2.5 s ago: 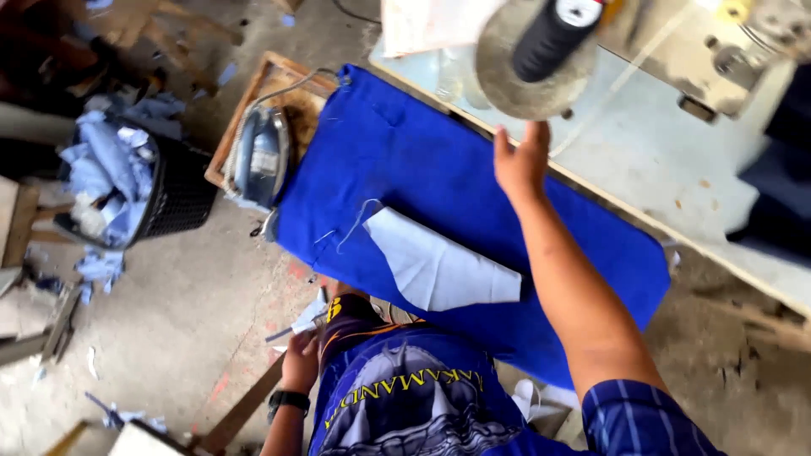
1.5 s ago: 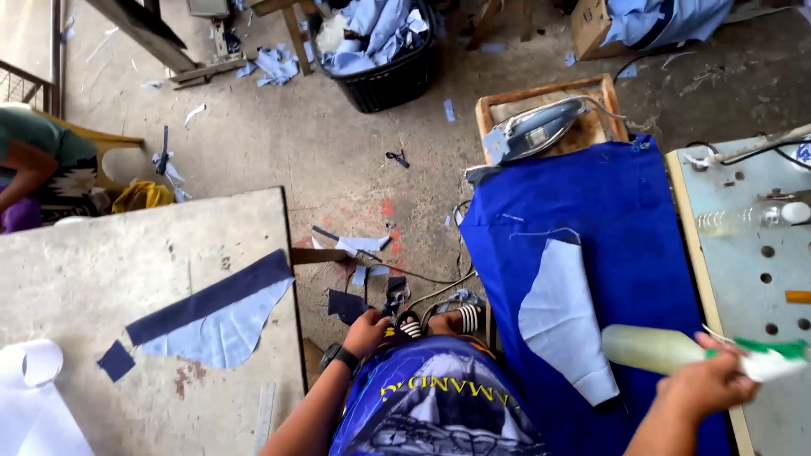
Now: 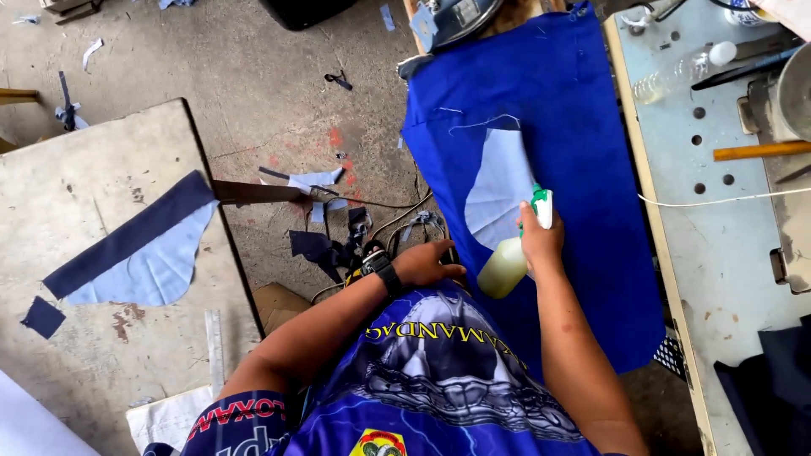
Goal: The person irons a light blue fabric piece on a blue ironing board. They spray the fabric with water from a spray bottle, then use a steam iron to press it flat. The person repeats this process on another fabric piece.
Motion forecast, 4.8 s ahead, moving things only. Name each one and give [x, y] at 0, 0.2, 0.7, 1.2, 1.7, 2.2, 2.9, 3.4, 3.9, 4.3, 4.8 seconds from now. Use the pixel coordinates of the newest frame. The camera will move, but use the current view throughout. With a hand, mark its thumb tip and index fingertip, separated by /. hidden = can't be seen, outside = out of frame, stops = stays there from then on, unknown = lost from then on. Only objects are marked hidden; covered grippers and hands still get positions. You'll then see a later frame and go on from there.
spray bottle with green and white nozzle: [513, 253] [520, 252] [522, 247] [524, 241] [530, 261] [531, 270] [537, 294] [545, 310] [547, 318] [553, 330] [555, 346]
left hand: [467, 268]/[455, 244] [471, 266]/[457, 244] [470, 250]/[464, 219] [465, 237]/[481, 212] [459, 234]/[468, 204] [350, 264]/[333, 262] [359, 258]/[344, 256] stops
right hand: [524, 203]/[524, 212] [520, 200]/[530, 203] [525, 199]/[527, 207] [526, 188]/[530, 198] [534, 210]/[537, 220] [537, 221]/[539, 230] [540, 244]/[543, 253] [547, 260]/[552, 266] [552, 272]/[558, 273] [555, 278]/[559, 285] [556, 295]/[561, 301]

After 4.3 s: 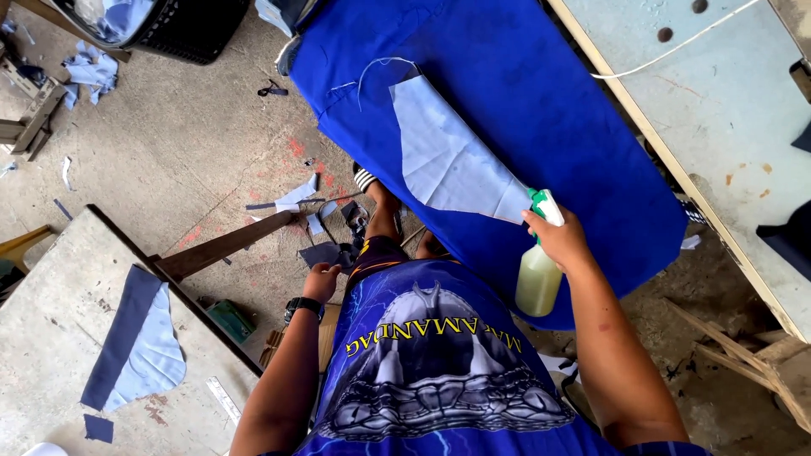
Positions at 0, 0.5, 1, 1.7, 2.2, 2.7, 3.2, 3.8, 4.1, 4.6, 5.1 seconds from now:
spray bottle with green and white nozzle: [540, 267] [548, 283] [528, 261] [464, 193] [440, 175] [448, 182] [459, 206] [509, 259] [513, 267] [506, 211] [459, 207]
left hand: [341, 263]/[328, 265] [341, 263]/[329, 264] [342, 265]/[330, 267] [333, 270]/[322, 274] [322, 261]/[314, 265] [328, 266]/[322, 270] [328, 273]/[322, 277] [327, 261]/[321, 266] [322, 256]/[316, 257] [294, 222]/[299, 233] [253, 171]/[260, 185]
right hand: [521, 213]/[532, 217] [529, 230]/[541, 231] [514, 208]/[524, 209] [450, 136]/[459, 143] [430, 107]/[437, 117] [435, 120]/[441, 135] [441, 141]/[452, 163] [501, 200]/[504, 200] [505, 210]/[509, 207] [487, 187]/[502, 184] [443, 177]/[462, 186]

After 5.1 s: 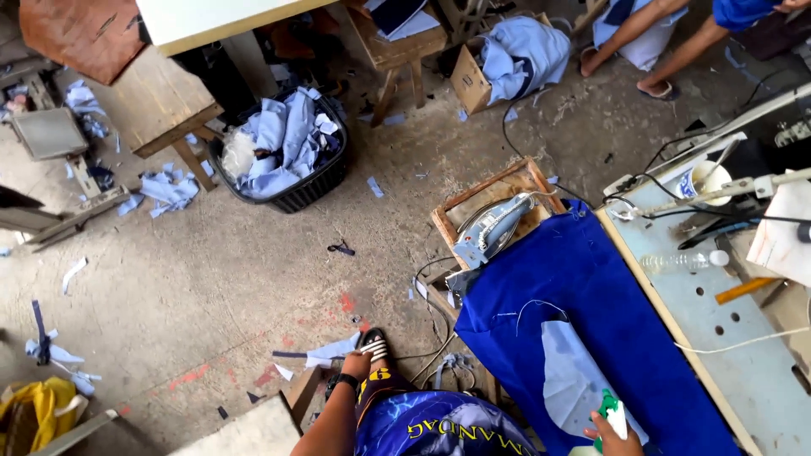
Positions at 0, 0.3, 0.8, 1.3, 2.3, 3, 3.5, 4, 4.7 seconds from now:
spray bottle with green and white nozzle: [603, 438] [594, 450] outside outside outside outside outside [616, 448] [606, 411]
left hand: [373, 349]/[372, 363] [358, 349]/[352, 361] [364, 337]/[358, 349] [366, 344]/[356, 358] [435, 394]/[420, 401] [432, 403]/[417, 403] [429, 406]/[415, 408] [422, 411]/[405, 411] [413, 403]/[396, 406]
right hand: [590, 409]/[596, 415] [589, 418]/[594, 424] [576, 432]/[576, 436] [596, 442]/[601, 443] outside outside [634, 452]/outside [604, 393]/[606, 395] [609, 361]/[606, 366]

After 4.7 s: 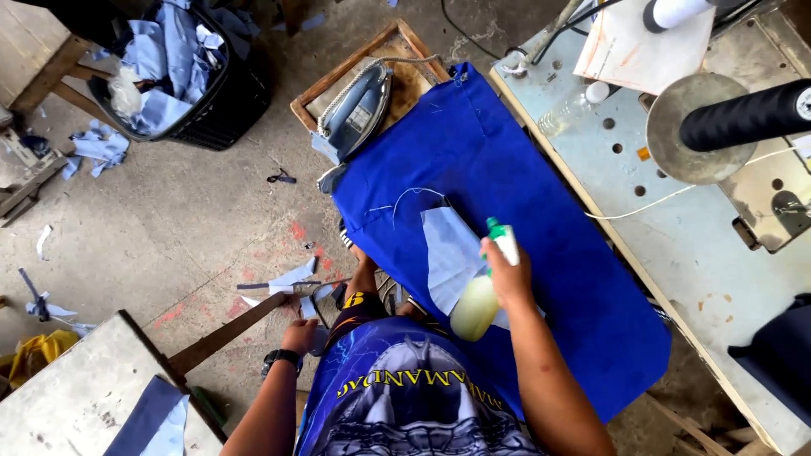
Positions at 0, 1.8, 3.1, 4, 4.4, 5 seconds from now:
spray bottle with green and white nozzle: [480, 296] hidden [613, 145] stops
blue and silver steam iron: [354, 113] [354, 113] [396, 148] [525, 315] [513, 295] [505, 281]
left hand: [321, 314]/[312, 319] [270, 284]/[265, 292] [297, 275]/[296, 283] [462, 281]/[472, 246] [464, 267]/[474, 235] [457, 257]/[467, 227]

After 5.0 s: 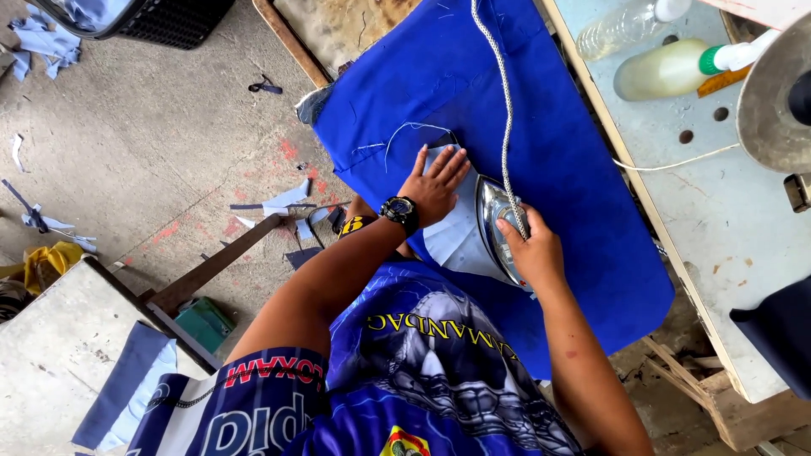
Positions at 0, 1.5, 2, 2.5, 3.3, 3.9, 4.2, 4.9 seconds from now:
blue and silver steam iron: [506, 232] [495, 214] [502, 218] [495, 210] [486, 191] [499, 205] [487, 185] [573, 269]
left hand: [455, 198]/[469, 163] [452, 156]/[466, 128] [463, 149]/[459, 143] [459, 143]/[457, 134] [432, 164]/[423, 152] [430, 164]/[422, 151] [429, 165]/[422, 151] [474, 226]/[490, 196]
right hand: [498, 218]/[517, 204] [484, 197]/[505, 184] [488, 203]/[510, 189] [481, 192]/[504, 179] [472, 170]/[496, 160] [481, 186]/[506, 178] [471, 163]/[496, 155] [580, 251]/[587, 246]

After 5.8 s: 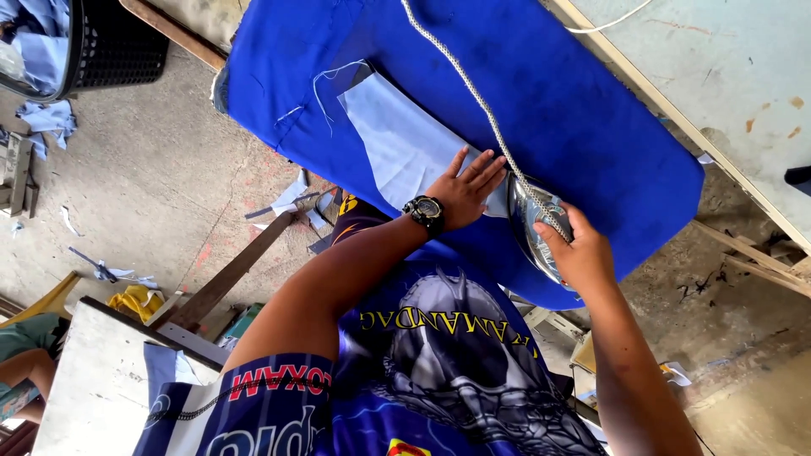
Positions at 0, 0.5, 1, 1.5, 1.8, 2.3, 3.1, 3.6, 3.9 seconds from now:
blue and silver steam iron: [545, 231] [543, 222] [537, 209] [515, 199] [505, 187] [501, 189] [445, 146] [407, 104] [426, 121]
left hand: [483, 207]/[506, 169] [435, 143]/[422, 101] [464, 184]/[471, 141] [462, 185]/[469, 143] [431, 139]/[418, 98] [389, 86]/[387, 82] [388, 75]/[385, 63] [352, 80]/[342, 72] [354, 112]/[343, 100]
right hand: [532, 224]/[557, 205] [538, 224]/[558, 201] [527, 206]/[551, 182] [506, 197]/[528, 172] [496, 189]/[519, 163] [493, 191]/[512, 167] [427, 135]/[458, 114] [385, 86]/[420, 68] [404, 106]/[435, 88]

